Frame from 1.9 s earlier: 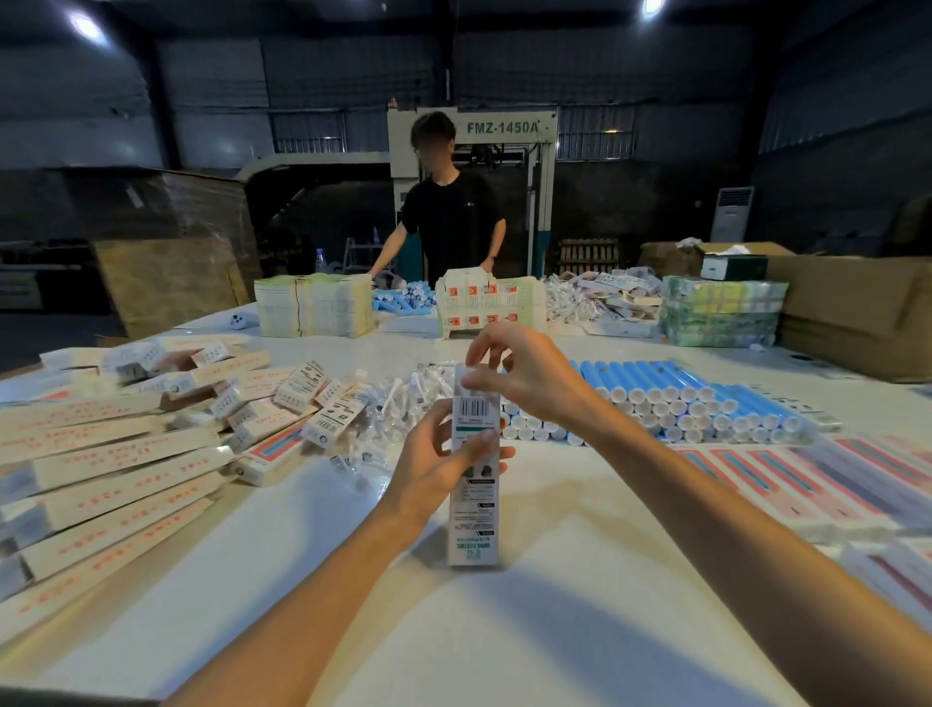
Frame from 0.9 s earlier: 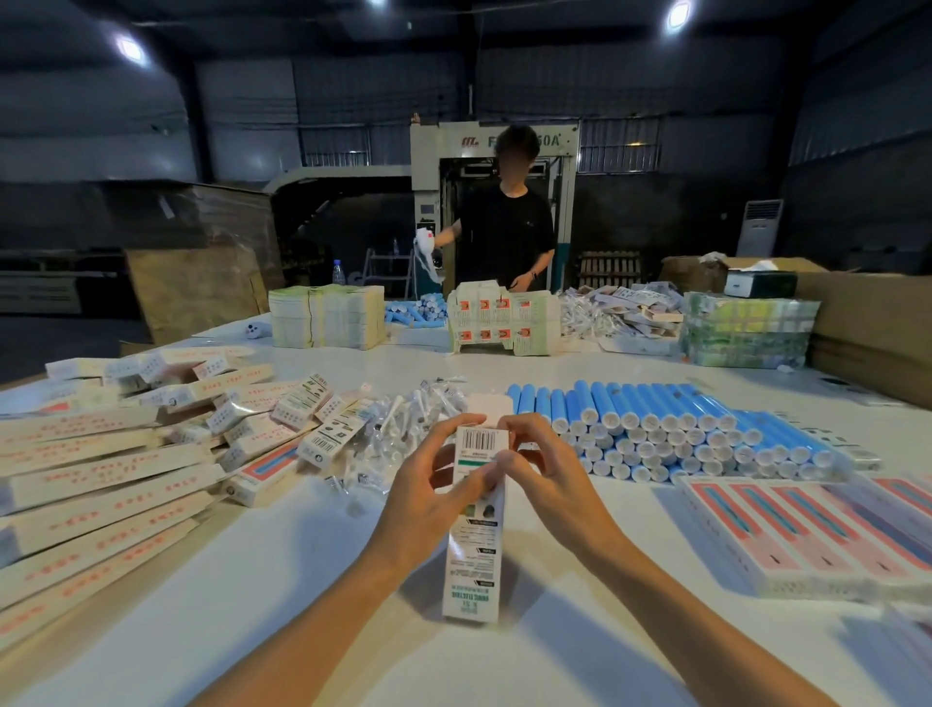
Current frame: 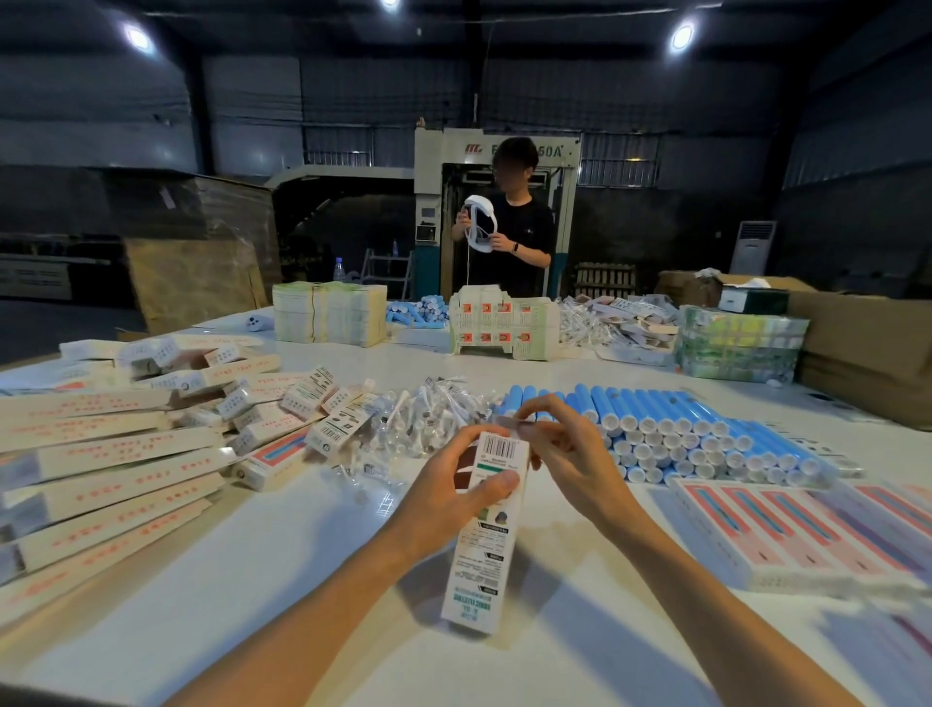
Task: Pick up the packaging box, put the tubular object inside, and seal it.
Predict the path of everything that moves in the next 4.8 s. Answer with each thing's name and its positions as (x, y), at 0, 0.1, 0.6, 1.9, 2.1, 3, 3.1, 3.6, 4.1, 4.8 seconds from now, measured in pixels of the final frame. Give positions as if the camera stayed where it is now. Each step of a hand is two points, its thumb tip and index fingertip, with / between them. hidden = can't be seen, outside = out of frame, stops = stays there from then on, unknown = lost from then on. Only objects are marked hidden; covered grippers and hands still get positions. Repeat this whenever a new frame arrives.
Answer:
white toothbrush carton: (486, 529) (486, 530) (487, 527) (473, 515) (471, 518) (570, 498) (662, 500) (878, 527) (856, 520) (856, 520)
left hand: (513, 469)/(505, 432) (512, 469)/(505, 431) (517, 475)/(477, 419) (505, 458)/(474, 413) (501, 456)/(478, 418) (508, 481)/(489, 439) (509, 505)/(510, 472) (502, 525)/(518, 531) (499, 529)/(517, 538) (340, 449)/(338, 420)
right hand: (522, 425)/(520, 424) (521, 426)/(519, 426) (512, 431)/(510, 433) (499, 439)/(492, 418) (497, 440)/(491, 420) (536, 461)/(534, 451) (595, 444)/(600, 431) (814, 489)/(836, 479) (781, 464)/(791, 455) (504, 488)/(491, 490)

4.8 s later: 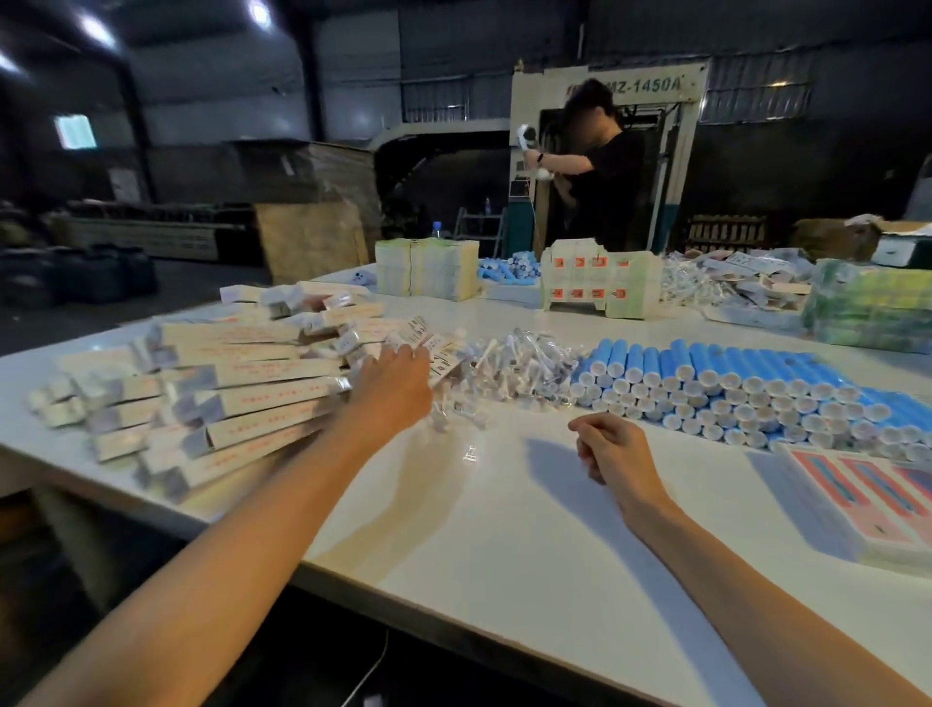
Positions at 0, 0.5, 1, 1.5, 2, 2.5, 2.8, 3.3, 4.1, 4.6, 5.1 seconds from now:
white toothbrush carton: hidden (307, 398) (380, 416) (450, 410) (516, 417) (522, 422) (528, 420) (534, 420) (508, 407) (455, 404) (477, 400)
blue tubular toothbrush handle: hidden hidden hidden hidden hidden hidden (677, 360) (615, 277) hidden hidden hidden
white toothbrush carton: hidden hidden (410, 459) (324, 465) stops
left hand: (433, 384)/(432, 359) (343, 401)/(319, 369) (454, 399)/(423, 384) (485, 384)/(467, 388) (526, 368)/(529, 369) (527, 371)/(533, 369) (539, 378)/(541, 372) (552, 380)/(546, 369) (517, 363)/(519, 355) (448, 359)/(446, 356) (478, 355)/(483, 351)
right hand: (584, 433)/(571, 433) (577, 434)/(563, 435) (577, 434)/(564, 438) (585, 422)/(570, 423) (675, 350)/(687, 347) (669, 367)/(677, 345) (671, 367)/(684, 346) (621, 277)/(609, 294) (537, 335)/(533, 324) (561, 388)/(545, 366) (551, 382)/(549, 364)

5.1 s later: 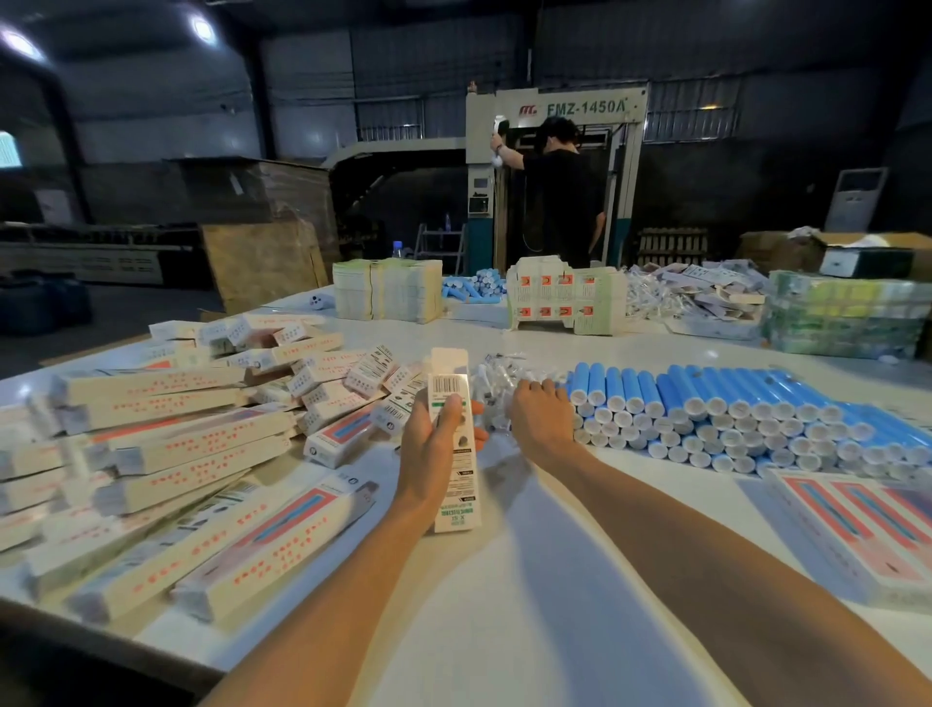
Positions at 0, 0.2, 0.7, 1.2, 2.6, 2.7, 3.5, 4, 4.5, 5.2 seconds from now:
white toothbrush carton: (454, 445) (455, 445) (483, 457) (527, 474) (543, 501) (543, 501) (544, 511) (545, 513) (542, 522) (538, 518)
wrapped white brush head: hidden (526, 378) (572, 414) (566, 341) hidden hidden hidden hidden hidden hidden
left hand: (453, 394)/(458, 388) (454, 395)/(461, 386) (488, 407)/(494, 394) (549, 424)/(543, 407) (563, 441)/(542, 402) (564, 443)/(543, 405) (574, 450)/(555, 406) (579, 455)/(546, 399) (575, 447)/(557, 413) (562, 440)/(547, 413)
right hand: (530, 413)/(527, 393) (522, 410)/(520, 386) (584, 412)/(574, 407) (592, 310)/(592, 306) (559, 438)/(558, 422) (562, 436)/(559, 423) (579, 402)/(572, 408) (575, 408)/(568, 406) (578, 416)/(572, 415) (563, 428)/(557, 418)

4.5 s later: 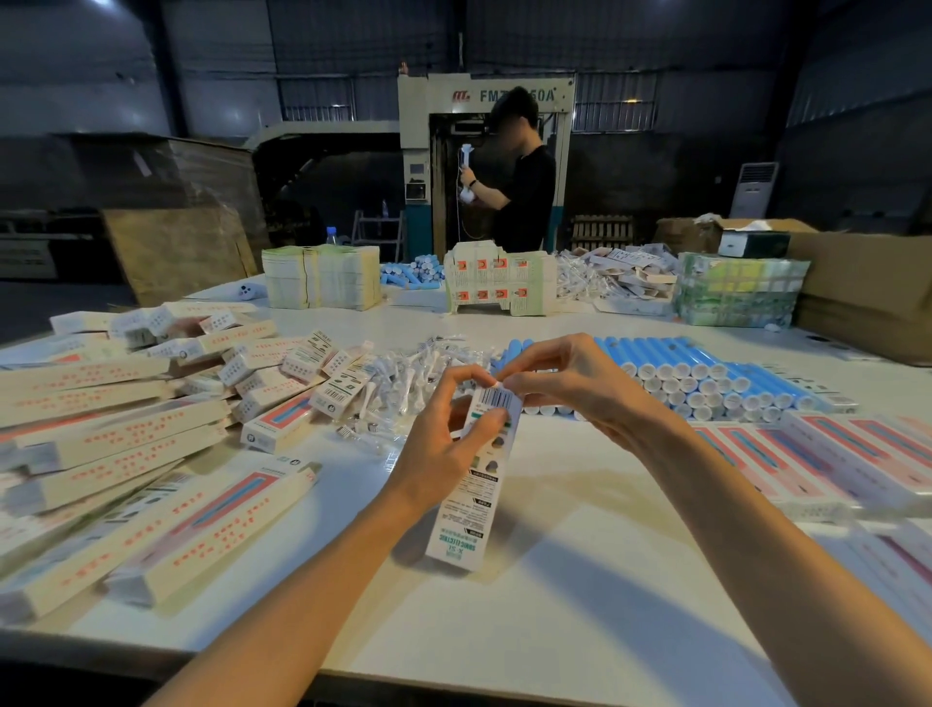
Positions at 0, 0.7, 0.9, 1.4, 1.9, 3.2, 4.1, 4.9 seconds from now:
white toothbrush carton: (475, 477) (471, 473) (472, 475) (486, 446) (739, 419) (819, 450) stops
white toothbrush carton: (216, 529) (216, 529) (216, 529) (216, 529) (216, 529) (197, 524) (478, 425) (490, 437)
left hand: (503, 409)/(486, 381) (491, 404)/(477, 381) (492, 405)/(477, 381) (463, 392)/(446, 379) (497, 444)/(508, 425) (317, 467)/(271, 430) (452, 372)/(483, 384) (481, 371)/(508, 399)
right hand: (504, 381)/(499, 381) (492, 393)/(486, 384) (493, 391)/(486, 384) (483, 412)/(464, 421) (693, 393)/(722, 420) (580, 442)/(564, 440) (610, 333)/(618, 330) (582, 327)/(588, 320)

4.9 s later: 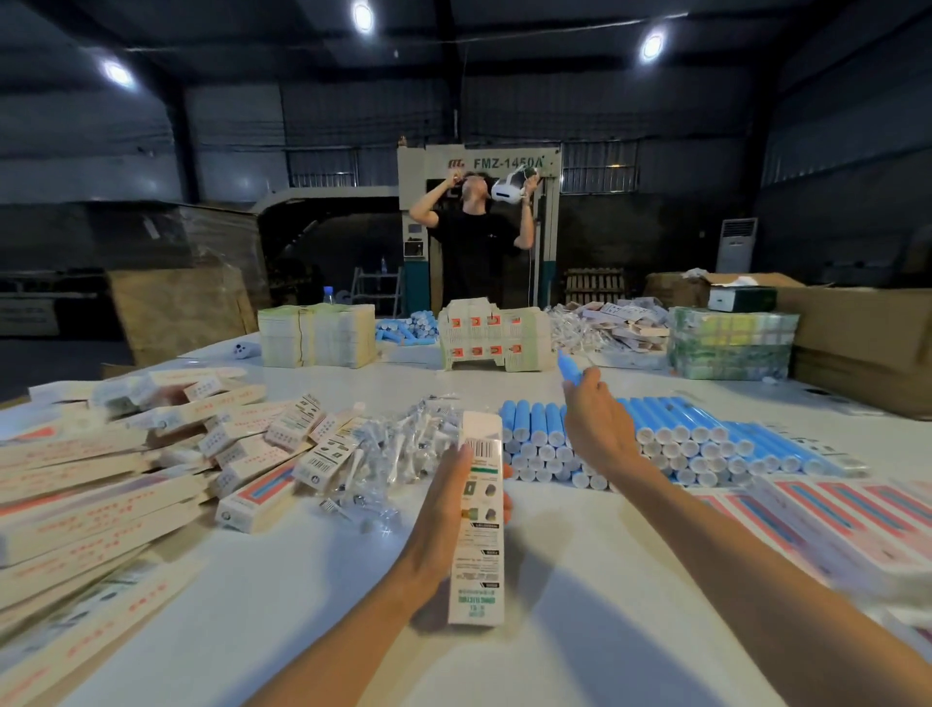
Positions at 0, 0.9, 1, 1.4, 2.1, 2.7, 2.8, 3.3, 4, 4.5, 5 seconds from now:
white toothbrush carton: (479, 525) (486, 518) (481, 517) (367, 491) (427, 507) (492, 528) (488, 531) (496, 526) (517, 546) (514, 550) (511, 551)
blue tubular toothbrush handle: (572, 373) (496, 409) (490, 417) hidden hidden hidden hidden hidden hidden hidden hidden
wrapped white brush head: hidden hidden hidden hidden (506, 450) (507, 399) (496, 409) hidden hidden hidden hidden
left hand: (471, 444)/(501, 472) (486, 455)/(497, 443) (478, 454)/(491, 441) (363, 435)/(374, 430) (422, 459)/(428, 445) (508, 472)/(506, 456) (507, 470)/(504, 453) (500, 474)/(499, 445) (525, 478)/(505, 439) (520, 488)/(504, 443) (519, 485)/(503, 440)
right hand: (575, 391)/(582, 384) (486, 424)/(496, 377) (483, 421)/(490, 395) (446, 464)/(437, 453) (513, 459)/(501, 447) (497, 407)/(507, 379) (489, 410)/(502, 392) (522, 460)/(525, 426) (526, 475)/(516, 451) (525, 423)/(526, 408) (526, 430)/(518, 434)

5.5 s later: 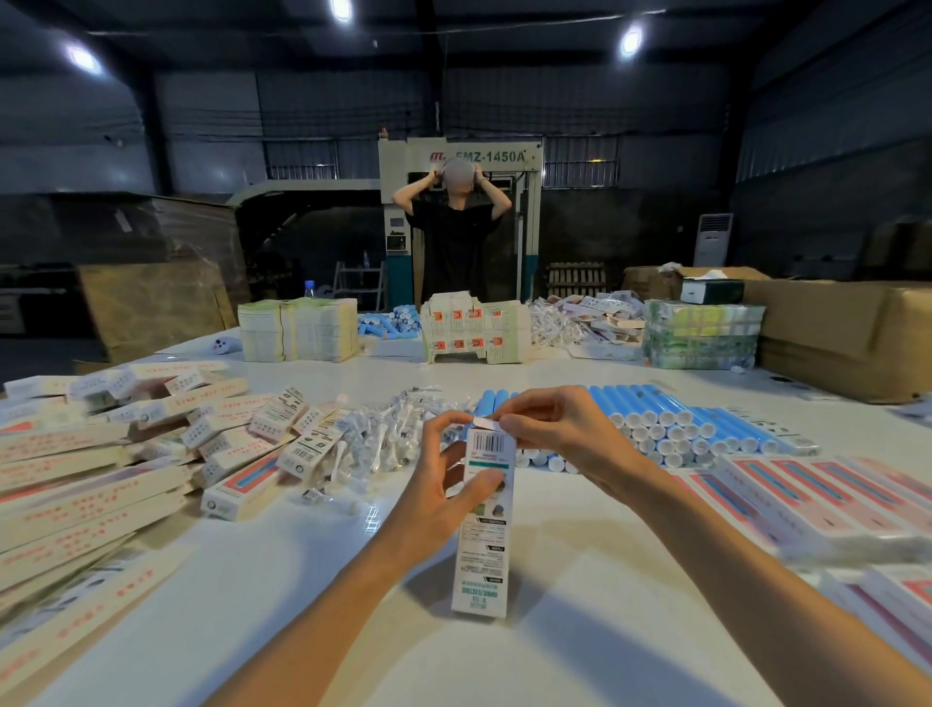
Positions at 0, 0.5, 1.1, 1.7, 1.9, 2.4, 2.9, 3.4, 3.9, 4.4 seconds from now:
white toothbrush carton: (485, 520) (474, 529) (456, 527) (454, 524) (455, 527) (458, 503) (705, 503) (723, 510) (732, 493) (732, 493)
white toothbrush carton: hidden hidden hidden hidden hidden hidden hidden hidden (65, 547) (94, 505)
left hand: (496, 469)/(467, 419) (498, 471)/(471, 434) (499, 500)/(466, 428) (493, 493)/(461, 426) (494, 490)/(461, 430) (465, 451)/(433, 421) (483, 488)/(489, 471) (484, 508)/(502, 503) (403, 477)/(411, 461) (142, 493)/(102, 485)
right hand: (500, 418)/(493, 421) (497, 433)/(489, 434) (490, 433)/(479, 431) (488, 452)/(476, 427) (489, 451)/(477, 428) (462, 479)/(450, 451) (667, 484)/(681, 468) (673, 469)/(689, 462) (505, 501)/(488, 501) (498, 501)/(482, 504)

